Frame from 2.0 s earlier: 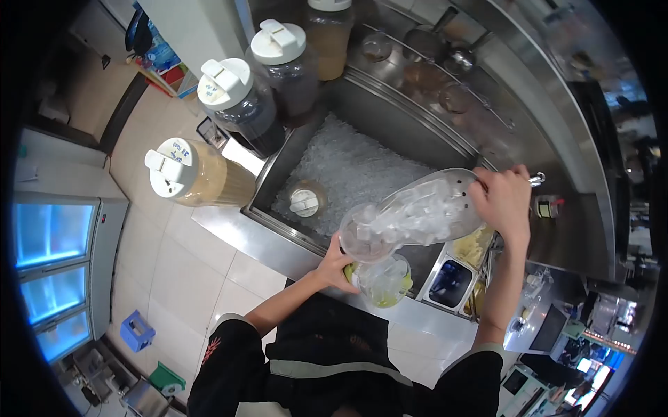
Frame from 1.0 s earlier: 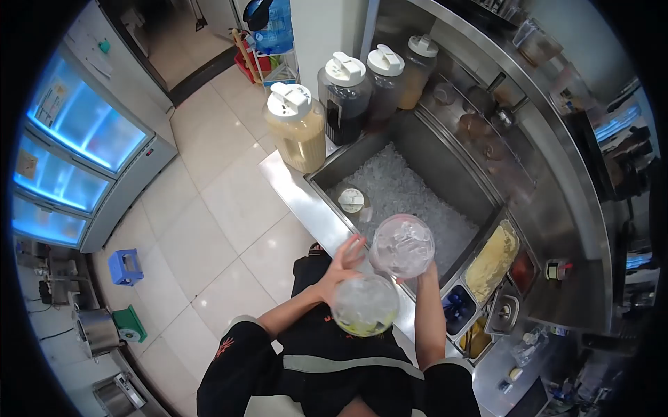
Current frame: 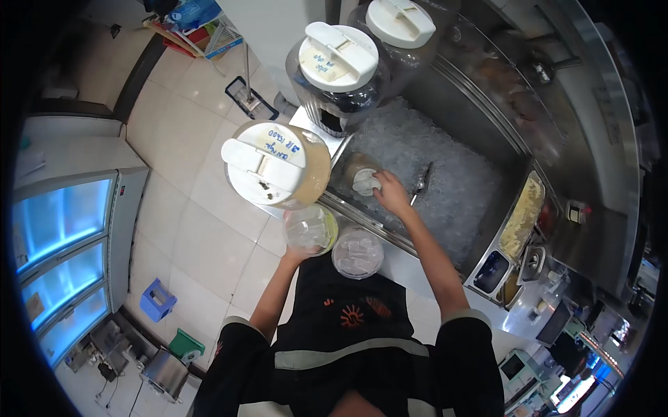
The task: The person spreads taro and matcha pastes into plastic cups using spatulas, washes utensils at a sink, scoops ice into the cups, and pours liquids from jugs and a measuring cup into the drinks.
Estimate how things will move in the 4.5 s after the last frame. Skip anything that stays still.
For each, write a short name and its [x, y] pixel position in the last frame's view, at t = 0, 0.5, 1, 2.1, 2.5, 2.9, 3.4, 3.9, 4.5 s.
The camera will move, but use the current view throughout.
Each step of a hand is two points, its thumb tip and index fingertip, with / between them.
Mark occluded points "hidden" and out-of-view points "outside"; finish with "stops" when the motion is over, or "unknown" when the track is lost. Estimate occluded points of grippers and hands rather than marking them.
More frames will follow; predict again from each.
milk tea jug with white flip lid: [363, 177] [378, 185] [480, 294] [478, 314] [480, 315] [479, 311] [461, 320] [446, 317] [448, 320]
small clear measuring cup: [508, 84] [508, 84] [508, 84] [536, 81] [472, 271] [429, 290] stops
left hand: [323, 239]/[298, 211] [289, 264]/[283, 252] [475, 299]/[483, 281] [537, 102]/[534, 63] [463, 289]/[481, 260] [426, 307]/[430, 283] [440, 333]/[450, 318] [439, 325]/[438, 331] [440, 328]/[441, 333]
right hand: [376, 192]/[374, 177] [383, 204]/[390, 190] [489, 342]/[509, 339] [501, 339]/[504, 343] [504, 351]/[517, 338] [498, 352]/[509, 335] [472, 356]/[480, 347] [446, 322]/[460, 315] [446, 320]/[461, 314]

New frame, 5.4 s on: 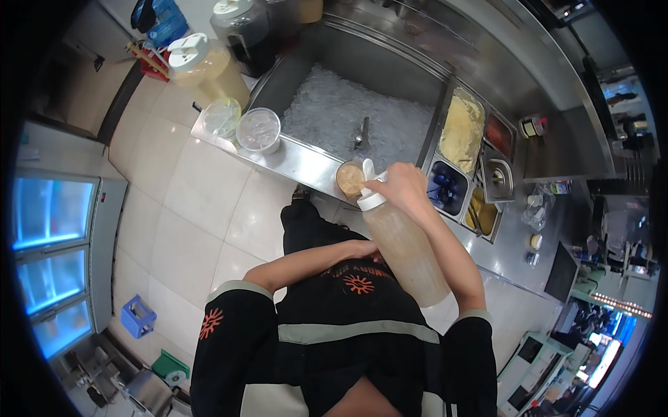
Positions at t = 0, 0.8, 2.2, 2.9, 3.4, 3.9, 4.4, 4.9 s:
milk tea jug with white flip lid: [404, 250] [404, 237] [419, 210] [418, 208] [418, 208] [418, 209] [416, 210] [404, 216]
small clear measuring cup: [352, 179] [352, 179] [240, 155] [195, 132] [198, 119] [204, 157] [331, 172] [327, 173]
left hand: [392, 247]/[390, 259] [388, 238]/[389, 246] [229, 174]/[221, 178] [194, 126]/[179, 136] [209, 116]/[194, 113] [187, 183]/[198, 186] [308, 176]/[312, 179] [373, 220]/[383, 200]
right hand: [370, 186]/[393, 184] [390, 185]/[407, 180] [447, 233]/[462, 227] [448, 233]/[462, 227] [447, 235]/[462, 227] [448, 235]/[462, 227] [450, 233]/[459, 223] [409, 226]/[422, 212]

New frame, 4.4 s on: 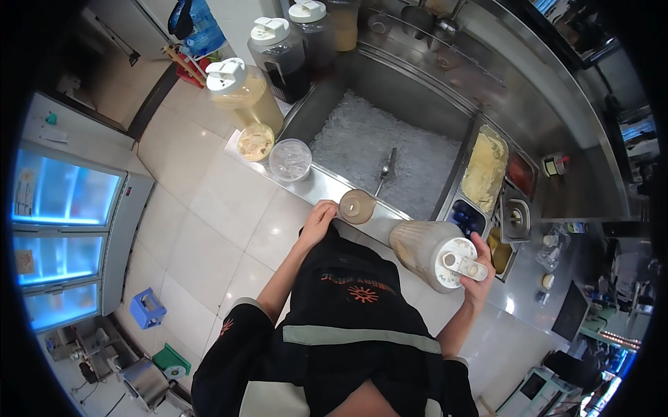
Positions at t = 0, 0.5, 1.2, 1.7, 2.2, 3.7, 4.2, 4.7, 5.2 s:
milk tea jug with white flip lid: [430, 253] [418, 258] [397, 266] [399, 271] [398, 270] [398, 263] [419, 242] [420, 236] [420, 233]
small clear measuring cup: [356, 206] [352, 206] [352, 206] [352, 206] [352, 206] [352, 206] [352, 206] [346, 211] [269, 178]
left hand: [334, 209]/[338, 212] [390, 257]/[401, 239] [390, 265]/[395, 265] [385, 266]/[391, 267] [383, 267]/[388, 267] [385, 260]/[390, 260] [345, 221]/[352, 208] [326, 219]/[330, 222] [250, 183]/[255, 197]
right hand: [458, 277]/[468, 268] [420, 271]/[433, 259] [366, 218]/[386, 212] [363, 215]/[383, 210] [361, 214]/[380, 210] [369, 212]/[389, 208] [444, 266]/[455, 247] [434, 260]/[428, 239] [434, 262]/[426, 241]

